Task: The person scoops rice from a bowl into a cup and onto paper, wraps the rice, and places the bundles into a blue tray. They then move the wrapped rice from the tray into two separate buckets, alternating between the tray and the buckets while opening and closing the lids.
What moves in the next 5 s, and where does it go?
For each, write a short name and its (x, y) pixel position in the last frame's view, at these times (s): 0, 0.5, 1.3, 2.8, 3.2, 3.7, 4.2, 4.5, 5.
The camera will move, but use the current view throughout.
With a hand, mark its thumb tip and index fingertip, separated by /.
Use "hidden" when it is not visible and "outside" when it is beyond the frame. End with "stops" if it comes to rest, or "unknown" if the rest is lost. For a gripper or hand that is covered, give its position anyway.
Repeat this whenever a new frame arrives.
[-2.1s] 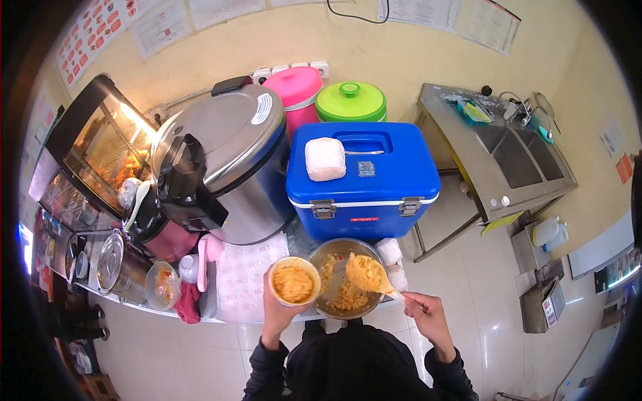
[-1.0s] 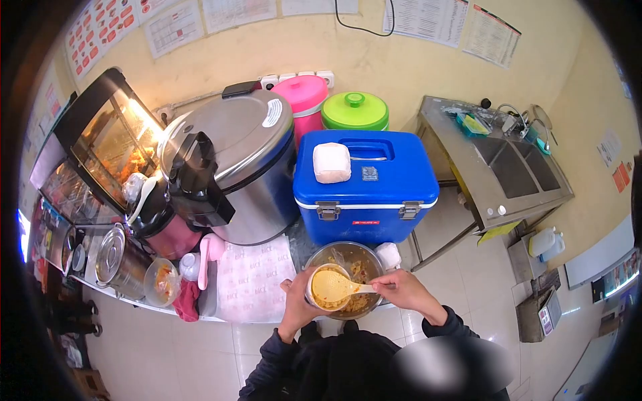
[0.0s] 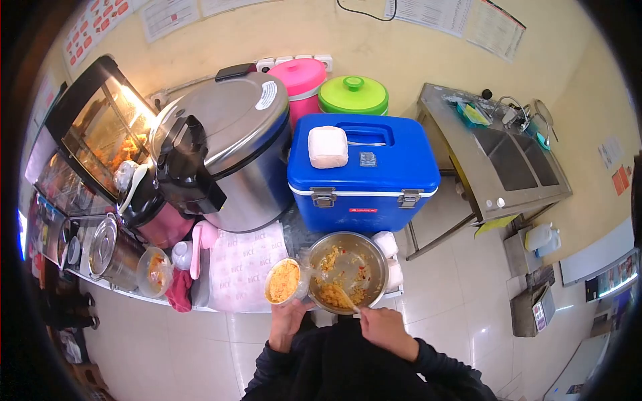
small plastic cup: (286, 282) (283, 276) (323, 271) (293, 277) (290, 282) stops
cream rice paddle: (343, 296) (336, 291) (351, 261) (362, 271) (347, 294) (337, 297) (338, 287) (355, 281) (356, 284)
portion of orange rice: (284, 282) (281, 275) (320, 272) (292, 276) (289, 281) stops
left hand: (298, 299)/(289, 275) (297, 296)/(285, 272) (341, 289)/(314, 253) (310, 294)/(292, 270) (308, 299)/(294, 277) (300, 296)/(288, 276) stops
right hand: (362, 318)/(364, 315) (364, 306)/(360, 302) (389, 284)/(381, 277) (393, 280)/(391, 277) (375, 314)/(368, 300) (363, 322)/(358, 308) (366, 311)/(356, 294) (389, 297)/(376, 286) (396, 294)/(379, 288)

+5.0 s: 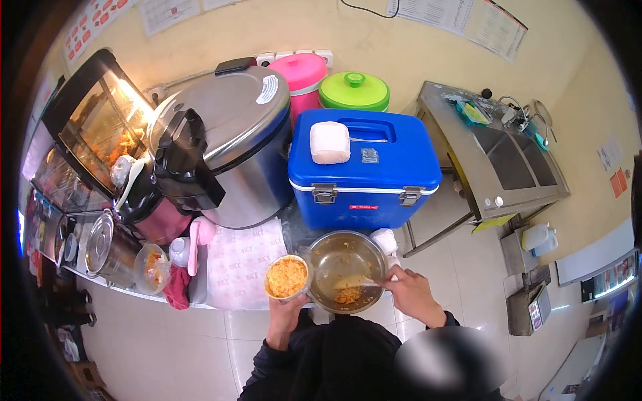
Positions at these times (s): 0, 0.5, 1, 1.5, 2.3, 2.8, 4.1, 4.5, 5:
small plastic cup: (287, 278) (290, 278) (294, 280) (292, 281) (290, 280) (284, 267) (327, 269) (327, 272) (324, 265)
cream rice paddle: (356, 282) (360, 278) (362, 281) (365, 284) (343, 288) (380, 259) (362, 259) (356, 270) (358, 258)
portion of orange rice: (287, 277) (290, 277) (294, 279) (291, 280) (288, 278) (284, 265) (329, 271) (327, 278) (324, 264)
left hand: (302, 295)/(289, 273) (307, 297)/(294, 272) (312, 298)/(298, 272) (306, 299)/(295, 276) (304, 298)/(294, 273) (306, 285)/(278, 256) (334, 289)/(318, 250) (334, 295)/(321, 252) (339, 286)/(316, 250)
right hand: (396, 292)/(379, 285) (398, 287)/(383, 281) (366, 268)/(369, 268) (393, 281)/(391, 279) (350, 318)/(346, 304) (396, 297)/(392, 285) (395, 277)/(390, 270) (379, 289)/(377, 282) (386, 281)/(379, 277)

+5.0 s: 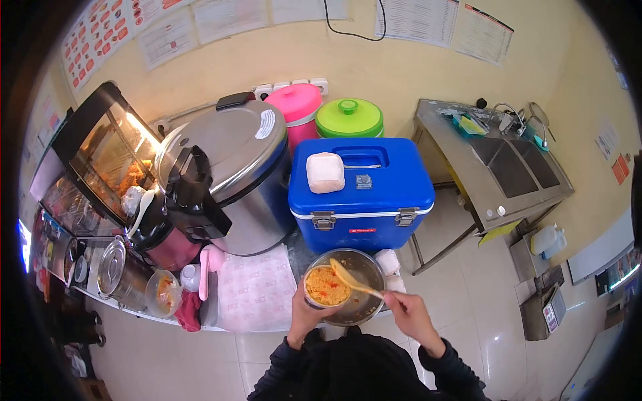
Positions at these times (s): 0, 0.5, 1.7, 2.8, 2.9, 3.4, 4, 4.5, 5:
small plastic cup: (327, 287) (333, 293) (293, 307) (242, 292) (243, 290) (335, 279) stops
cream rice paddle: (349, 278) (341, 289) (363, 290) (349, 296) stops
portion of orange rice: (327, 286) (333, 298) (292, 304) hidden hidden (238, 297) (238, 297) (238, 297) hidden
pink printed wrapping paper (rice bundle): (256, 289) (256, 289) (256, 289) (256, 289) (256, 289) (256, 289) (255, 292) (254, 309) (258, 306)
left hand: (341, 305)/(319, 273) (343, 310)/(320, 277) (319, 318)/(276, 298) (252, 346)/(243, 323) (249, 344)/(243, 323) (222, 328)/(224, 322) (221, 327)/(225, 320) (217, 309)/(225, 309) (218, 292)/(218, 293)
right hand: (386, 298)/(379, 295) (375, 311)/(373, 304) (385, 304)/(385, 291) (241, 302)/(238, 279) (242, 301)/(241, 276) (322, 289)/(347, 266) (284, 325)/(277, 319) (286, 319)/(282, 305) (260, 327)/(245, 313)

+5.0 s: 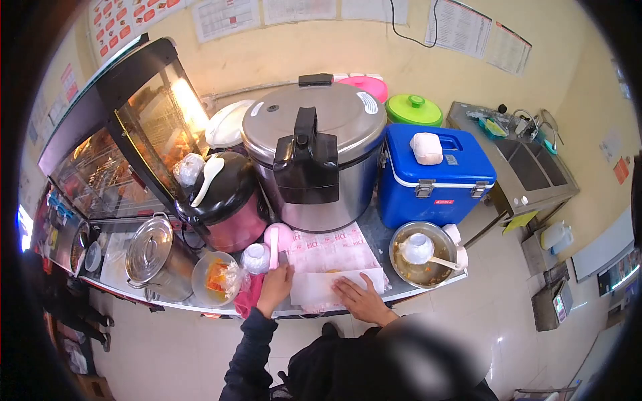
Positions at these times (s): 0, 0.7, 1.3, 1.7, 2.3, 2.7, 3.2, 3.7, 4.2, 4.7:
pink printed wrapping paper (rice bundle): (334, 284) (327, 268) (332, 285) (336, 285) (334, 286) (333, 287) (333, 283) (339, 285) (331, 280) (393, 262)
left hand: (296, 270)/(293, 272) (313, 266)/(312, 261) (336, 301)/(339, 283) (333, 303)/(334, 291) (313, 305)/(317, 295) (316, 292)/(314, 287) (316, 282)/(317, 271) (335, 301)/(332, 274) (337, 292)/(332, 268) (387, 276)/(382, 247)
right hand: (346, 302)/(334, 288) (341, 265)/(333, 245) (344, 281)/(336, 274) (350, 296)/(339, 284) (360, 299)/(353, 291) (358, 286)/(356, 274) (353, 279)/(354, 267) (351, 299)/(351, 283) (342, 295)/(340, 275) (378, 274)/(397, 252)

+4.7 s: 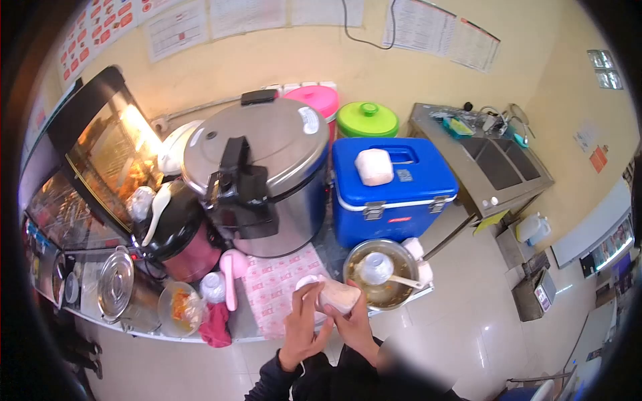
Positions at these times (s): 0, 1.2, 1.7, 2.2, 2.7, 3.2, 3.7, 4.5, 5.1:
pink printed wrapping paper (rice bundle): (338, 297) (433, 165) (421, 162) (418, 156) (417, 161) stops
round green lid: (367, 118) (367, 118) (371, 117) (363, 106) (281, 93) (257, 113) stops
white wrapped rice bundle: hidden hidden hidden hidden (359, 131) (359, 131) (353, 144) (349, 101) (360, 144)
white wrapped rice bundle: hidden hidden hidden hidden (376, 132) (376, 132) (379, 128) (385, 112) (388, 137)
white wrapped rice bundle: hidden hidden hidden hidden hidden hidden hidden (388, 91) (372, 137)
left hand: (330, 313)/(322, 285) (443, 174)/(423, 156) (428, 172)/(415, 148) (428, 159)/(416, 150) (425, 163)/(412, 155) (431, 164)/(422, 158) (394, 125)/(386, 129) (400, 111)/(379, 96) (398, 119)/(382, 111)
right hand: (325, 307)/(346, 282) (482, 181)/(465, 168) (393, 111)/(389, 96) (373, 83)/(365, 76) (284, 76)/(272, 65) (319, 73)/(308, 70) (360, 143)/(351, 141) (357, 104)/(354, 87) (365, 137)/(357, 147)

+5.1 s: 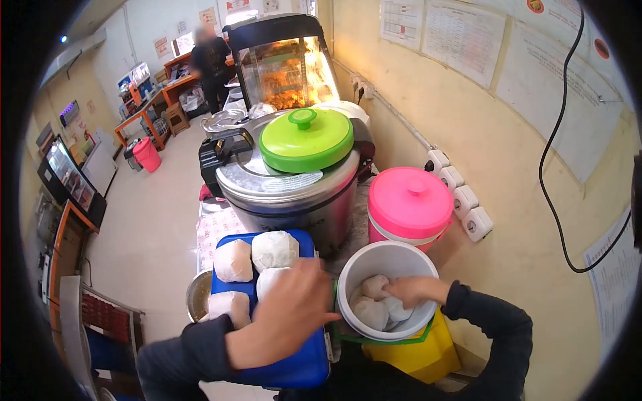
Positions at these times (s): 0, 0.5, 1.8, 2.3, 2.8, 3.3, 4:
white wrapped rice bundle: (397, 309) (401, 310) (280, 335) stops
white wrapped rice bundle: (370, 314) (375, 317) (244, 363) (239, 357) stops
pinkish wrapped rice bundle: hidden hidden (384, 304) (396, 316) (396, 311) (373, 280) (265, 252)
left hand: (331, 315)/(325, 278) (374, 329)/(378, 307) (240, 363)/(237, 343) (213, 342)/(212, 339) (208, 341)/(209, 340) (193, 334)/(199, 332) (184, 330)/(190, 324)
right hand: (406, 302)/(389, 294) (407, 311)/(385, 298) (369, 282)/(370, 272) (389, 315)/(378, 300) (385, 328)/(389, 302) (389, 253)/(351, 279) (280, 270)/(278, 218)

